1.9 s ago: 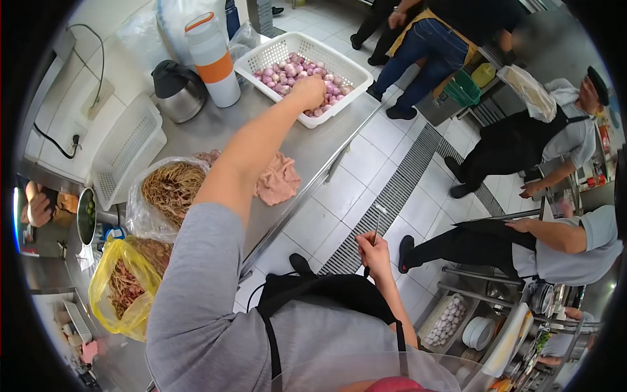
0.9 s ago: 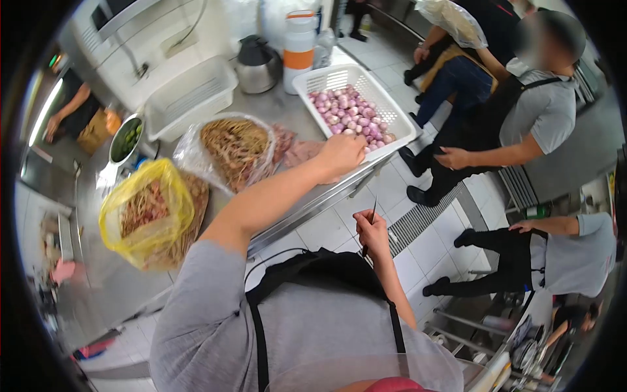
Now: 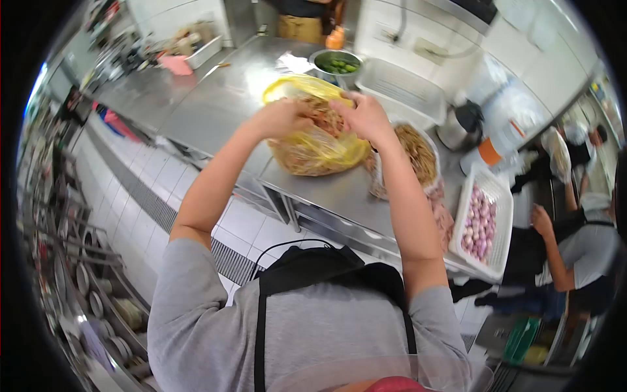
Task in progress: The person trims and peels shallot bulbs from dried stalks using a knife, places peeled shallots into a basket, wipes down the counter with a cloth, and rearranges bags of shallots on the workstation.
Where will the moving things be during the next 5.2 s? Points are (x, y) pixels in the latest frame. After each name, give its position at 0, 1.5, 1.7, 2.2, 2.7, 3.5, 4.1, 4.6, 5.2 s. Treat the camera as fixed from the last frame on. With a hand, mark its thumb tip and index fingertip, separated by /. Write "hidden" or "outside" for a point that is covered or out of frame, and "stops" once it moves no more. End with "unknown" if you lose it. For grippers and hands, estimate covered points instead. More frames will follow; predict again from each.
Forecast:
black-handled paring knife: hidden (290, 81) (280, 79) (274, 113) (256, 155) (386, 217) (408, 231) (412, 213) (431, 217)
clear bag of dried shallot stalks: (411, 157) (411, 157) (411, 157) (411, 157) (411, 157) (411, 157) (399, 169) (403, 161) (404, 162)
small wooden stick: (224, 65) (202, 62) (180, 66) (178, 60) (181, 60) (181, 60) hidden hidden hidden
left hand: (303, 117)/(306, 108) (204, 67)/(204, 67) (185, 66)/(185, 67) (177, 63)/(179, 65) (232, 69)/(229, 61) (249, 126)/(250, 123) (368, 193)/(370, 190) (398, 189)/(401, 182) (414, 198)/(415, 194)
right hand: (342, 102)/(348, 100) (290, 74)/(295, 84) (280, 71)/(287, 79) (280, 99)/(286, 103) (275, 136)/(279, 142) (390, 188)/(397, 193) (405, 212)/(426, 201) (412, 193)/(411, 189) (431, 209)/(443, 195)

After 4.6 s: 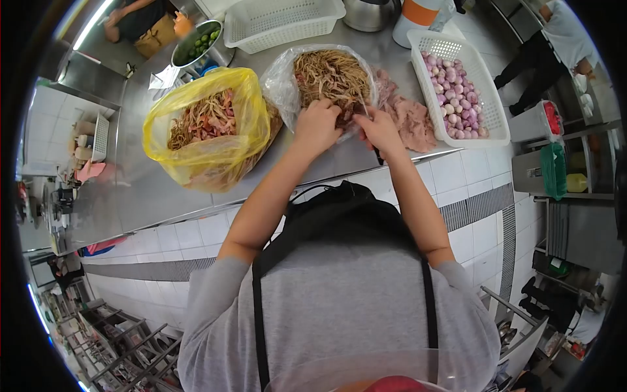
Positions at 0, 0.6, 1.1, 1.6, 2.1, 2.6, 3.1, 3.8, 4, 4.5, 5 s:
black-handled paring knife: (371, 135) (394, 130) (391, 148) (348, 128) (347, 116) (351, 112) (274, 134) (182, 151) (175, 154) (193, 158) (178, 161)
shallot bulb: hidden hidden (357, 117) (327, 95) (331, 89) (332, 88) (226, 99) (167, 127) (165, 121) (157, 126) (158, 128)
left hand: (338, 120)/(336, 111) (363, 116)/(361, 111) (352, 116)/(352, 107) (325, 94)/(323, 85) (329, 93)/(329, 78) (327, 86)/(328, 75) (219, 106)/(219, 89) (167, 132)/(163, 115) (158, 125)/(159, 110) (153, 132)/(156, 115) (151, 134)/(157, 115)
right hand: (355, 115)/(353, 109) (388, 122)/(393, 95) (389, 125)/(383, 110) (344, 105)/(335, 97) (346, 91)/(343, 94) (353, 89)/(350, 93) (261, 105)/(249, 89) (174, 127)/(169, 129) (169, 127)/(165, 129) (175, 136)/(182, 114) (164, 140)/(167, 118)

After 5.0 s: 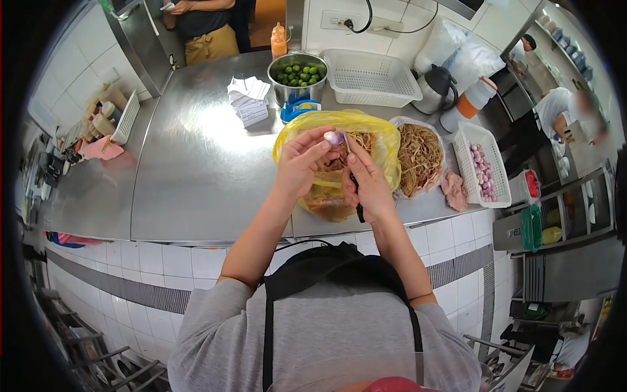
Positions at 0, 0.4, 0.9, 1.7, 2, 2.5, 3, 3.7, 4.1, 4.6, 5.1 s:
black-handled paring knife: (354, 178) (360, 181) (363, 174) (358, 179) (358, 176) (359, 171) (365, 172) hidden hidden hidden (446, 207)
shallot bulb: (333, 138) (330, 138) (333, 141) (324, 133) (322, 134) (327, 134) (316, 127) (329, 151) (480, 178) hidden hidden
left hand: (324, 140)/(330, 125) (327, 138)/(331, 122) (325, 140)/(334, 128) (320, 131)/(324, 121) (315, 132)/(320, 122) (319, 133)/(323, 122) (305, 126)/(312, 117) (335, 157)/(325, 129) (415, 178)/(425, 165) (421, 175)/(423, 170) (437, 183)/(436, 181)

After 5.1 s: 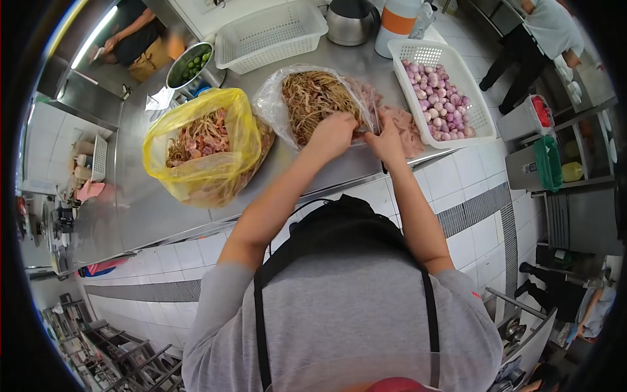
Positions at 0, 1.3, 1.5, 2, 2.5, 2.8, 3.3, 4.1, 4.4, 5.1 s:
black-handled paring knife: (381, 157) (339, 151) (330, 152) (329, 138) (338, 134) (294, 131) (202, 168) (189, 163) (206, 159) (202, 162)
shallot bulb: hidden (316, 111) (313, 113) (313, 110) (311, 107) (251, 102) (173, 142) stops
left hand: (350, 129)/(351, 128) (311, 111)/(309, 101) (309, 111)/(308, 103) (313, 112)/(313, 101) (304, 107)/(306, 96) (241, 108)/(243, 90) (173, 144)/(169, 132) (166, 146)/(166, 130) stops
right hand: (367, 131)/(377, 108) (336, 124)/(321, 120) (326, 125)/(317, 117) (326, 112)/(323, 115) (336, 109)/(331, 109) (286, 105)/(275, 92) (183, 150)/(180, 134) (177, 140)/(175, 140) (191, 138)/(190, 131) (185, 144)/(182, 125)

